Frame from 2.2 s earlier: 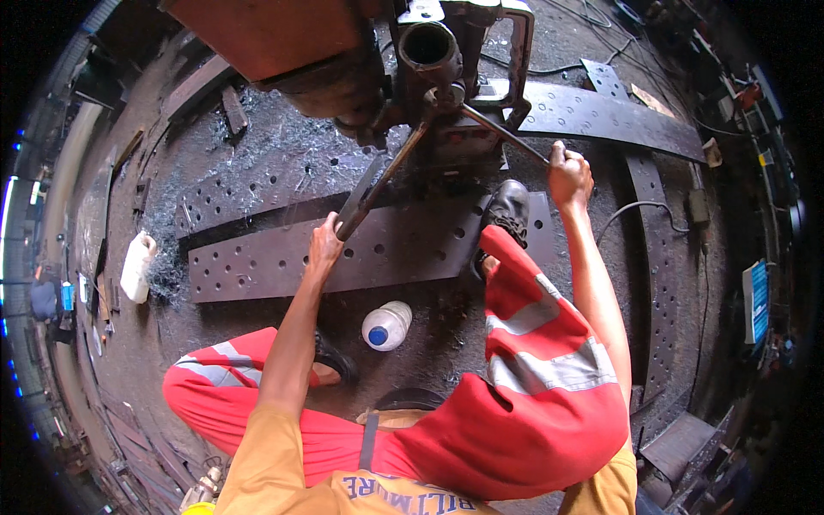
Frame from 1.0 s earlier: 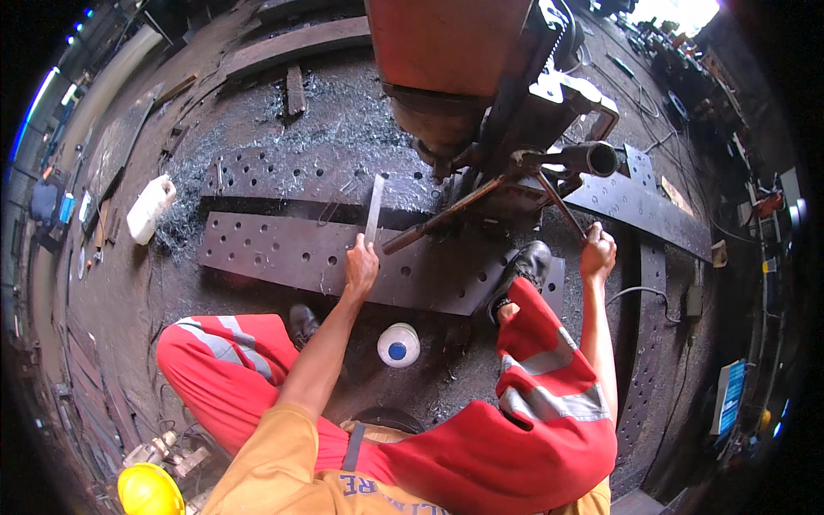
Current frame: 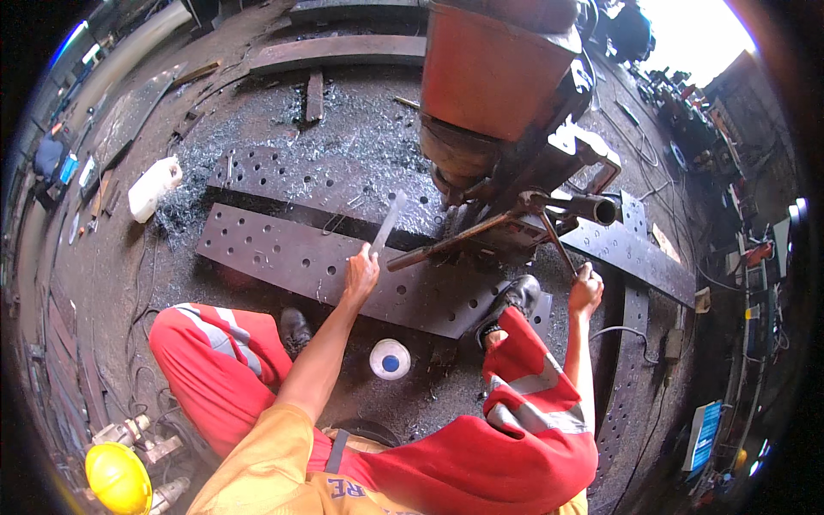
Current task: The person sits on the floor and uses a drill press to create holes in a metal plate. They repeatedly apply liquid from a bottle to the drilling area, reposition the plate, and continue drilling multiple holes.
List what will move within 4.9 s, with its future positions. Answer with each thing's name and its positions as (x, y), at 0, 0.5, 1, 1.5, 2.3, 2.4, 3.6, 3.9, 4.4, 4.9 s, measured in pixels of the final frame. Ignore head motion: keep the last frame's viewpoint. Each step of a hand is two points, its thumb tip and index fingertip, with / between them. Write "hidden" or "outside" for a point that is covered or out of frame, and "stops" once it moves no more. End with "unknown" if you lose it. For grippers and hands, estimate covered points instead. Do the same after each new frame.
flat metal strip: (388, 225) (351, 221) stops
three-spoke drill press feed handle: (530, 203) (534, 201) (540, 208) (540, 208) (567, 239) (569, 242) (583, 263) (586, 266) stops
left hand: (373, 254)/(369, 252) (330, 264)/(330, 261) (317, 264)/(318, 261) (326, 201)/(330, 194) (521, 212)/(543, 198) (526, 212)/(543, 198) (540, 212)/(553, 195) (554, 218)/(572, 209) (542, 230)/(561, 215) (537, 207)/(548, 193)
right hand: (588, 262)/(577, 277) (693, 212)/(702, 201) (373, 223)/(370, 203) (417, 261)/(407, 241) (484, 321)/(480, 303) (487, 327)/(482, 311) (480, 314)/(477, 303) stops

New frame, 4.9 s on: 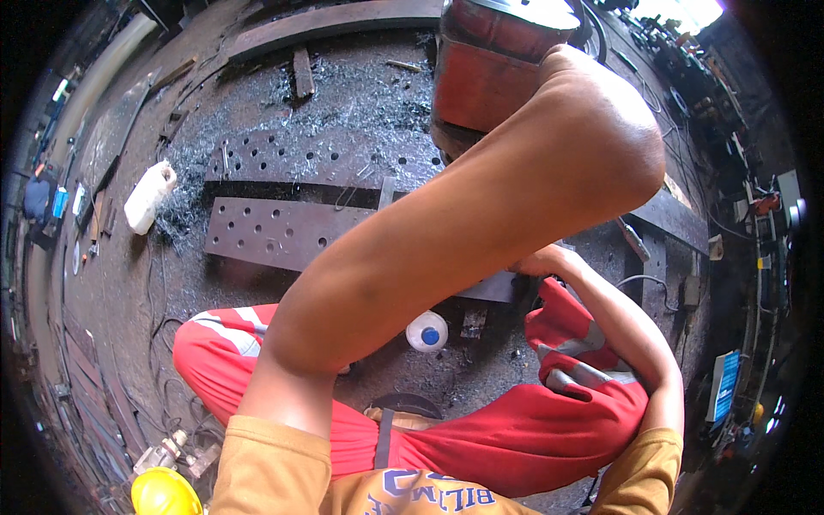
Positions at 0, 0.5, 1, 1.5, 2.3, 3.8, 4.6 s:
flat metal strip: (386, 192) (386, 192) (386, 192) (386, 192) (386, 192) (386, 192) (387, 209)
three-spoke drill press feed handle: (622, 224) (625, 230) (625, 229) (628, 231) (625, 228) (623, 220) (533, 166)
left hand: (585, 163)/(595, 147) (591, 180)/(599, 163) (584, 168)/(593, 152) (594, 165)/(603, 150) (600, 165)/(609, 156) (600, 154)/(597, 140) (401, 167)/(406, 148)
right hand: (505, 266)/(501, 255) (505, 267)/(501, 252) (505, 267)/(499, 252) (506, 265)/(500, 250) (503, 264)/(496, 251) (509, 266)/(503, 254) (494, 117)/(504, 91)

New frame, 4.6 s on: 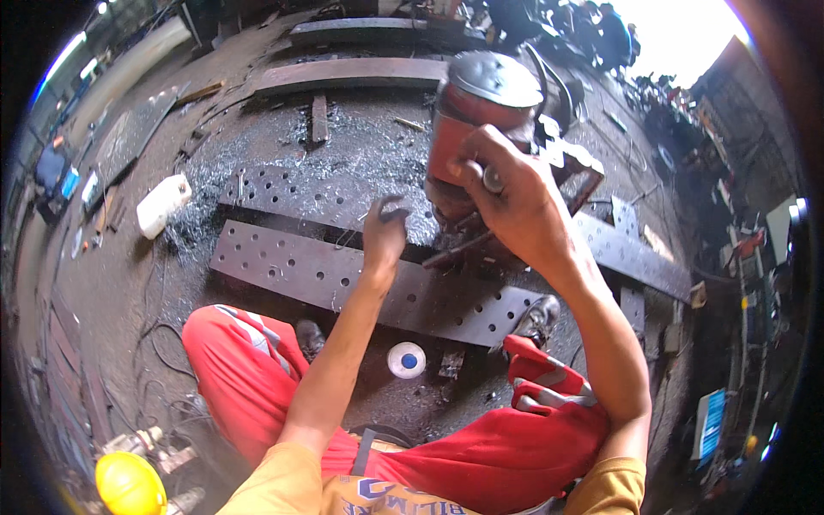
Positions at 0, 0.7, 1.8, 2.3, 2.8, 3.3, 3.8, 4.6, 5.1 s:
flat metal strip: (382, 250) (382, 258) (386, 288) stops
three-spoke drill press feed handle: (502, 219) (531, 214) (531, 220) (523, 213) (518, 214) (520, 212) (521, 215) (522, 214) (529, 208)
bent wire hook: (345, 237) (345, 237) hidden hidden hidden hidden hidden (349, 258) (350, 282)
left hand: (398, 215)/(403, 200) (384, 283)/(387, 273) (354, 244)/(346, 232) (408, 247)/(409, 236) (413, 241)/(418, 229) (400, 241)/(406, 231) (414, 237)/(421, 234) (343, 276)/(333, 264) (332, 270)/(330, 263)
right hand: (461, 178)/(469, 160) (545, 291)/(540, 283) (535, 291)/(540, 295) (530, 288)/(536, 293) (530, 289)/(536, 296) (530, 287)/(536, 295) (532, 289)/(538, 295) (531, 288)/(538, 295) (629, 261)/(627, 254)

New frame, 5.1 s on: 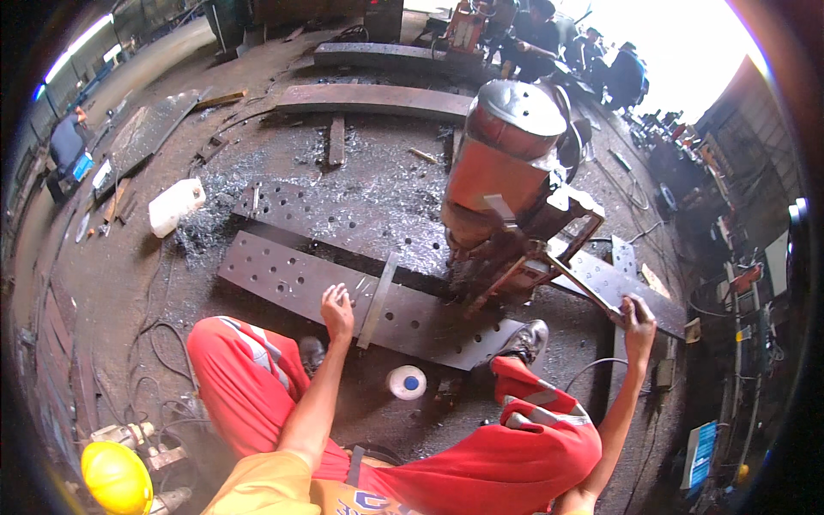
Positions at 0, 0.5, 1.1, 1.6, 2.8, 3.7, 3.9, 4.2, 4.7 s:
plastic bottle with blue cap: (407, 382) (407, 382) (407, 382) (407, 380) (432, 382) stops
three-spoke drill press feed handle: (536, 250) (523, 270) (577, 280) (569, 277) stops
left hand: (344, 292)/(343, 285) (311, 282)/(315, 269) (567, 199)/(559, 189) (489, 251)/(475, 226) (499, 252)/(486, 239) (500, 250)/(487, 237) (499, 251)/(485, 237) (500, 253)/(486, 237) (503, 257)/(484, 232)
right hand: (624, 303)/(623, 296) (511, 214)/(498, 184) (434, 398)/(451, 377) (384, 393)/(411, 364) (424, 361)/(418, 361) stops

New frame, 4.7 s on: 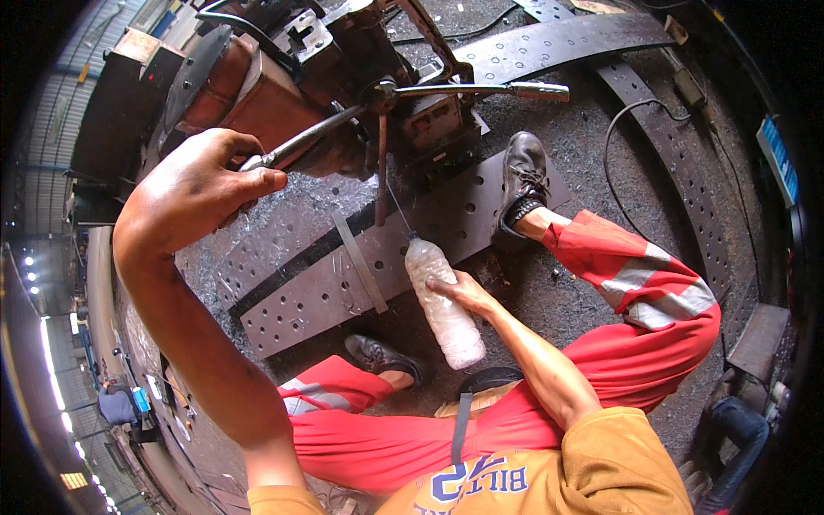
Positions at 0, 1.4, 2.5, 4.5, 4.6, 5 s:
plastic bottle with blue cap: (444, 301) (432, 304) (384, 315) (348, 346) stops
three-spoke drill press feed handle: (385, 93) (346, 106) (311, 126) (285, 173) (284, 173) (268, 175)
left hand: (285, 180)/(260, 176) (287, 172)/(256, 179) (297, 169)/(262, 183) (241, 172)/(233, 181) (240, 172)/(232, 181) (241, 181)/(233, 191)
right hand: (430, 284)/(433, 281) (434, 283)/(438, 281) (424, 325)/(420, 288) (510, 234)/(515, 219) stops

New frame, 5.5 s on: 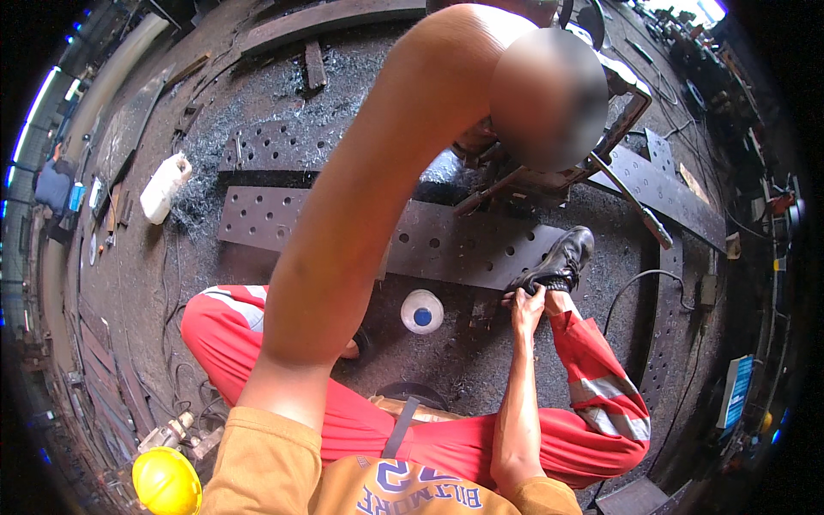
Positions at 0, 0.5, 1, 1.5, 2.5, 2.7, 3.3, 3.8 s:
three-spoke drill press feed handle: (590, 154) (588, 153) (587, 152) (570, 138) (573, 140) (570, 139) (555, 135) (550, 136)
left hand: (523, 102)/(527, 98) (513, 102)/(519, 97) (540, 112)/(535, 113) (525, 100)/(530, 102) (534, 104)/(534, 98) (524, 100)/(530, 94) (524, 107)/(525, 105) (523, 105)/(523, 101)

